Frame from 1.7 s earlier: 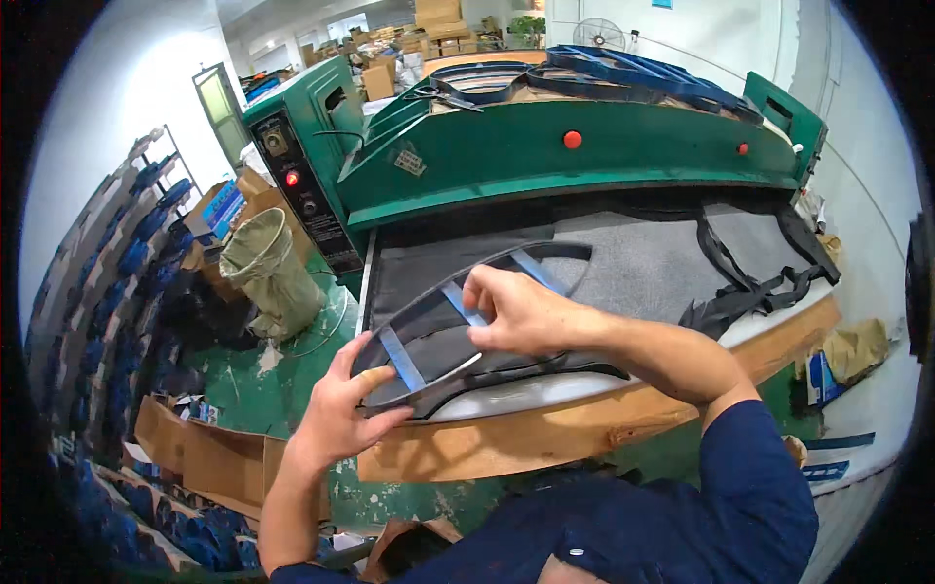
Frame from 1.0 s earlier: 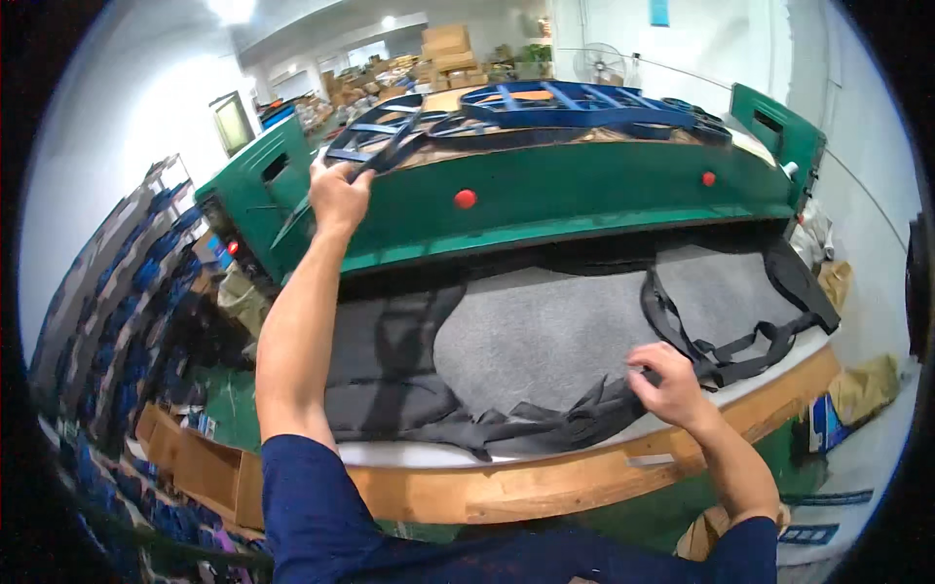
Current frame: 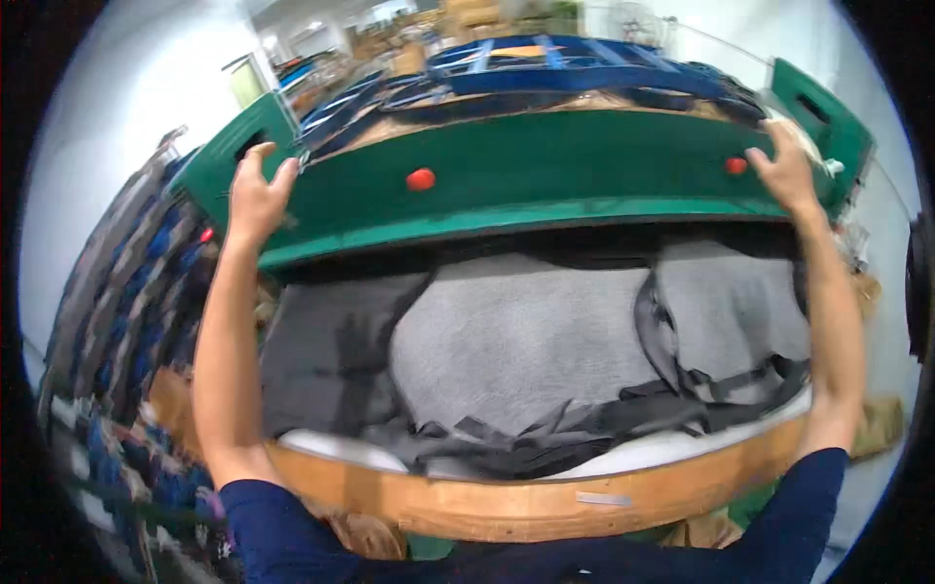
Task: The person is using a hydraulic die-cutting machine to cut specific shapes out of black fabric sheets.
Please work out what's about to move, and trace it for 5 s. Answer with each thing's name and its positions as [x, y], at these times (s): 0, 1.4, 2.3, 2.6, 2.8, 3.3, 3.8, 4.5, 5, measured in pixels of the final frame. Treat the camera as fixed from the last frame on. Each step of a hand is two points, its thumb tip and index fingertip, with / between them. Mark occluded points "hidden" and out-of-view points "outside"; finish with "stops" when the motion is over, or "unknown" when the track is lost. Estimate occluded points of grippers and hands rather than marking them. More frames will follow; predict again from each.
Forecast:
small rounded cutting die with T-shaped brace: hidden [467, 358] hidden hidden hidden [477, 362] [496, 357] [311, 328] [324, 338]
large black-handled scissors: hidden [298, 163] [238, 219] [231, 215] [274, 175] hidden hidden hidden hidden
left hand: [288, 162]/[265, 146] [317, 168]/[310, 144] [222, 147]/[239, 151] [226, 178]/[249, 174] [226, 245]/[244, 235] [263, 354]/[270, 338] [325, 388]/[332, 366] [320, 362]/[300, 305] [332, 367]/[333, 320]
right hand: [754, 148]/[762, 120] [507, 405]/[524, 392] [292, 245]/[312, 240] [289, 218]/[290, 226] [309, 162]/[310, 170] [432, 307]/[444, 268] [529, 366]/[526, 352] [345, 284]/[360, 308] [341, 309]/[361, 322]

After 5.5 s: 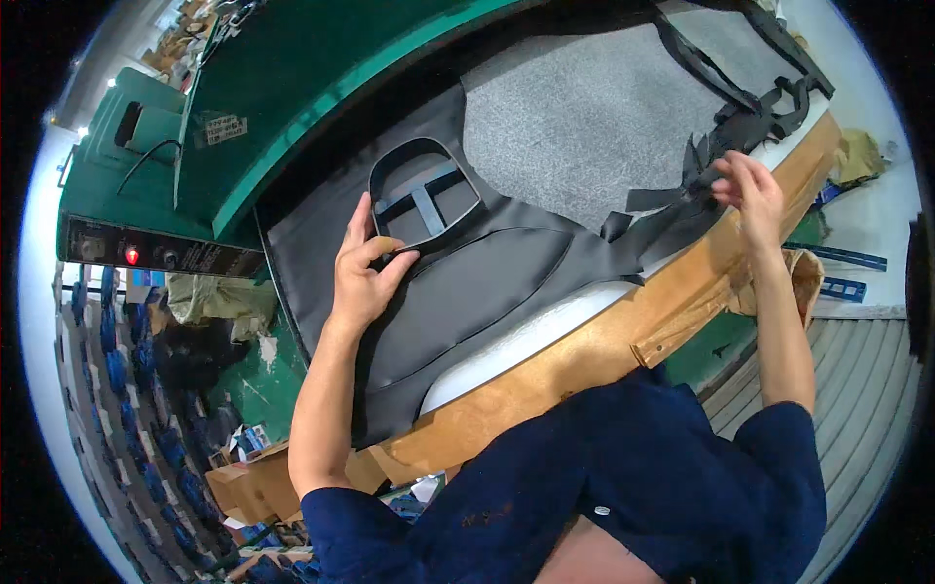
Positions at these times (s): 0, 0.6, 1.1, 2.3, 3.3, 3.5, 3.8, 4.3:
wooden sliding table with white cutting board: [643, 321] [643, 321] [643, 321] [695, 266] [690, 249] [684, 231] [659, 217] [697, 197]
black fabric sheets with cut-outs: [446, 270] [446, 270] [446, 270] [488, 293] [493, 293] [476, 290] [461, 273] [496, 246]
left hand: [409, 256]/[400, 244] [409, 261]/[398, 250] [417, 262]/[401, 256] [652, 307]/[642, 300] [617, 265]/[610, 281] [605, 249]/[596, 266] [594, 237]/[585, 255] [590, 190]/[585, 193]
right hand: [734, 160]/[722, 154] [755, 216]/[750, 207] [750, 211]/[745, 205] [784, 178]/[780, 173] [765, 165]/[760, 167] [749, 160]/[747, 161] [744, 157]/[743, 160] [762, 81]/[754, 81]

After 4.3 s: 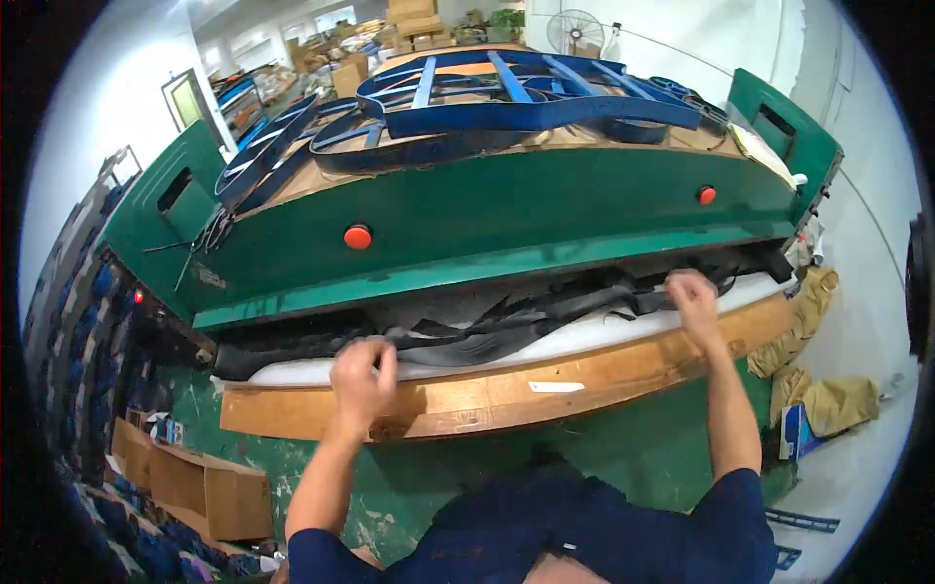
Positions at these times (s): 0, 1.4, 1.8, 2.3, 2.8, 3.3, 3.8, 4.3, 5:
small rounded cutting die with T-shaped brace: [298, 302] [298, 302] [298, 302] [298, 302] [298, 302] [298, 302] [316, 295] stops
wooden sliding table with white cutting board: [511, 391] [477, 394] [484, 386] [469, 394] [459, 420] [459, 437] [400, 452] stops
black fabric sheets with cut-outs: [299, 347] [271, 341] [269, 350] [258, 359] [245, 373] [254, 358] [251, 348] stops
left hand: [392, 349]/[388, 350] [421, 404]/[415, 413] [434, 401]/[426, 404] [434, 413]/[428, 407] [434, 441]/[423, 434] [440, 472]/[427, 460] [297, 298]/[290, 290] [307, 312]/[294, 305] [301, 313]/[292, 308]
right hand: [676, 284]/[672, 285] [589, 374]/[598, 385] [592, 365]/[599, 373] [586, 369]/[595, 374] [596, 390]/[601, 384] [606, 415]/[614, 415] [343, 344]/[343, 327] [330, 298]/[321, 292] [322, 287]/[311, 281]

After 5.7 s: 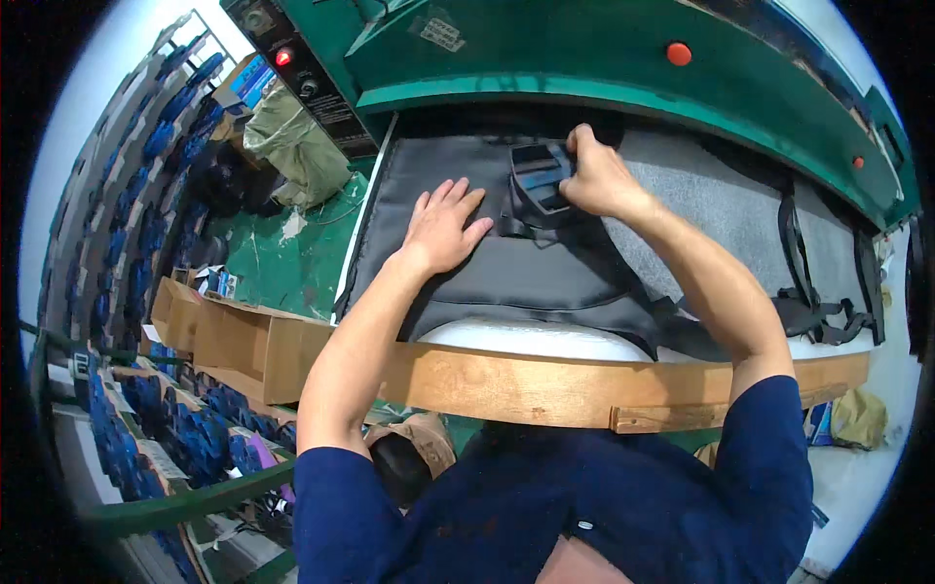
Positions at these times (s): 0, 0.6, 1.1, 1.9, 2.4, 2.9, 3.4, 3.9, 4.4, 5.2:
small rounded cutting die with T-shaped brace: [544, 181] [544, 177] [462, 184] [464, 181] [459, 178] [462, 176] [463, 174] [455, 179] stops
wooden sliding table with white cutting board: [636, 394] [636, 394] [636, 394] [636, 394] [636, 394] [636, 394] [636, 394] [636, 399] [698, 403] [706, 348]
black fabric sheets with cut-outs: [511, 255] [511, 255] [511, 255] [511, 255] [511, 255] [511, 255] [511, 255] [511, 255] [526, 284] [545, 216]
left hand: [484, 222]/[477, 189] [422, 212]/[417, 188] [418, 200]/[411, 177] [447, 226]/[431, 188] [436, 231]/[404, 173] [446, 227]/[424, 171] [446, 220]/[430, 174] [500, 262]/[466, 208] [682, 413]/[675, 401] [682, 349]/[678, 341]
right hand: [572, 179]/[574, 148] [542, 176]/[546, 165] [459, 164]/[471, 163] [458, 145]/[480, 150] [743, 250]/[740, 243] [750, 370]/[751, 366] [749, 363]/[748, 360] [753, 379]/[754, 369] [798, 382]/[795, 381] [803, 346]/[799, 341]

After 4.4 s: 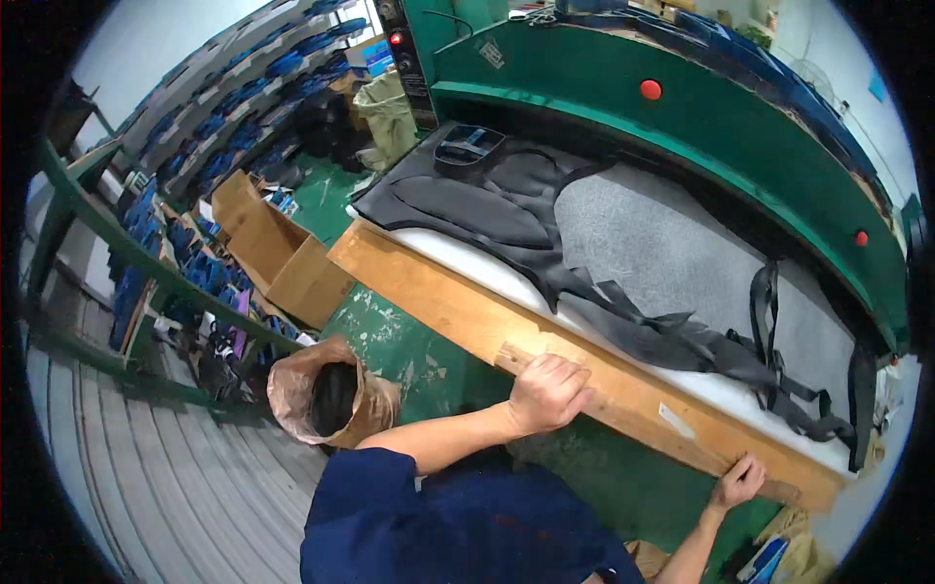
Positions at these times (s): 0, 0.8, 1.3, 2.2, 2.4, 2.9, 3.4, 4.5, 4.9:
wooden sliding table with white cutting board: [606, 387] [633, 342] [637, 325] [646, 371] [646, 371] [646, 371] [638, 366] [638, 368] [623, 375]
black fabric sheets with cut-outs: [475, 193] [507, 167] [509, 169] [506, 197] [506, 197] [506, 197] [490, 197] [482, 189] [485, 187]
left hand: [588, 394]/[584, 377] [608, 333]/[606, 323] [615, 322]/[610, 318] [660, 196]/[652, 184] [653, 199]/[645, 187] [601, 288]/[597, 278] [598, 342]/[584, 344] [579, 351]/[569, 352] [574, 364]/[565, 365]
right hand: [749, 458]/[746, 458] [765, 420]/[762, 415] [760, 407]/[758, 406] [864, 334]/[863, 337] [865, 333]/[861, 337] [781, 409]/[779, 415] [734, 422]/[729, 432] [720, 437]/[721, 435] [721, 446]/[723, 444]

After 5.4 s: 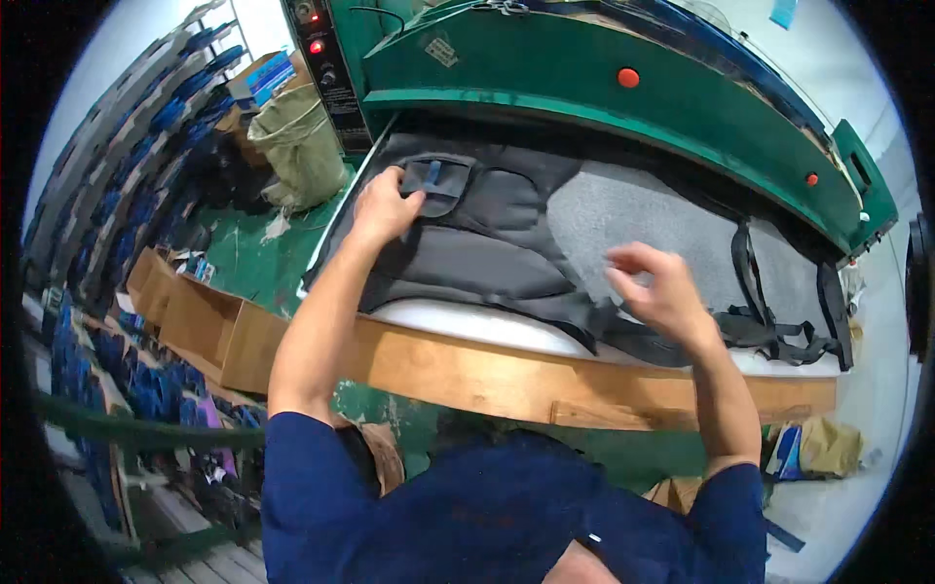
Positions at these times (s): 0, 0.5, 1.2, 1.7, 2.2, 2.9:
small rounded cutting die with T-shaped brace: [434, 184] [445, 194] [452, 178] [443, 174] [604, 194] [846, 172]
left hand: [423, 197]/[401, 180] [427, 203]/[399, 184] [427, 202]/[406, 190] [406, 186]/[398, 187] [556, 189]/[548, 190] [645, 297]/[631, 278]
right hand: [616, 274]/[616, 259] [456, 198]/[452, 190] [448, 186]/[452, 179] [447, 186]/[447, 176] [599, 256]/[625, 227] [839, 192]/[856, 174]

